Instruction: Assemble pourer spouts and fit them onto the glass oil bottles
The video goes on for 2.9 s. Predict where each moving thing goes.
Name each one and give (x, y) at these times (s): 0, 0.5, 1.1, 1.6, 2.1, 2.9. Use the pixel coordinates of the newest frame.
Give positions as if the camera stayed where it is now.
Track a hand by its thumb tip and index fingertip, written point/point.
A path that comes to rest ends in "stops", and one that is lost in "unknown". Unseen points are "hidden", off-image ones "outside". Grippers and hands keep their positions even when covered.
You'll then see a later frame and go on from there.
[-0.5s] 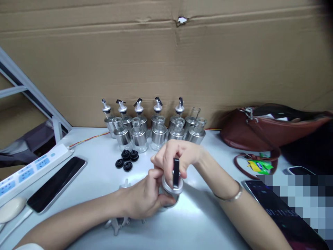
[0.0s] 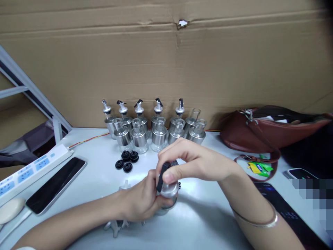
glass oil bottle with steel sleeve: (168, 199) (169, 196) (168, 194) (134, 164) (104, 137) (111, 137)
silver pourer spout with black lever and stopper: (168, 183) (173, 178) (172, 155) (200, 138) (195, 142) (180, 156)
left hand: (171, 201)/(171, 194) (170, 200)/(170, 181) (172, 204)/(174, 184) (134, 156)/(145, 143) (106, 124)/(106, 119) (121, 127)/(121, 119)
right hand: (160, 183)/(161, 188) (179, 179)/(168, 181) (157, 145)/(171, 158) (192, 122)/(203, 137) (187, 126)/(198, 141) (184, 150)/(180, 156)

